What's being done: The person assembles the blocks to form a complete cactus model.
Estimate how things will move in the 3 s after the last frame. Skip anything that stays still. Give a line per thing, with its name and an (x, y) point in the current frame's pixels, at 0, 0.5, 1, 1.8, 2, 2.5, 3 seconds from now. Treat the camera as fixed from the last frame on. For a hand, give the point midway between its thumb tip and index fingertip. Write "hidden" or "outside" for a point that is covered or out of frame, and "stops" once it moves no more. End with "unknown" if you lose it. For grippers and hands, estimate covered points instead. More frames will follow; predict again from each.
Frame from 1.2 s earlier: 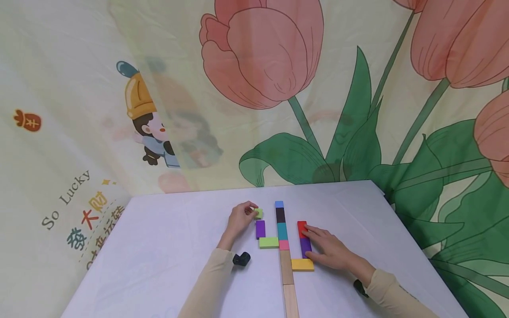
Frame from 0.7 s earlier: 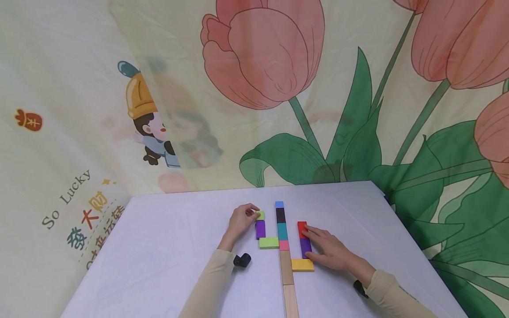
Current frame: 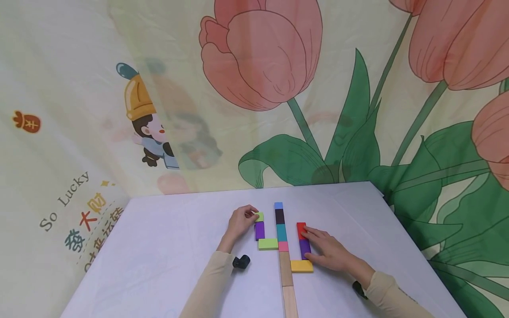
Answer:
left hand: (257, 215) (257, 215) (257, 217) (258, 214) (262, 215) (274, 252) (281, 276)

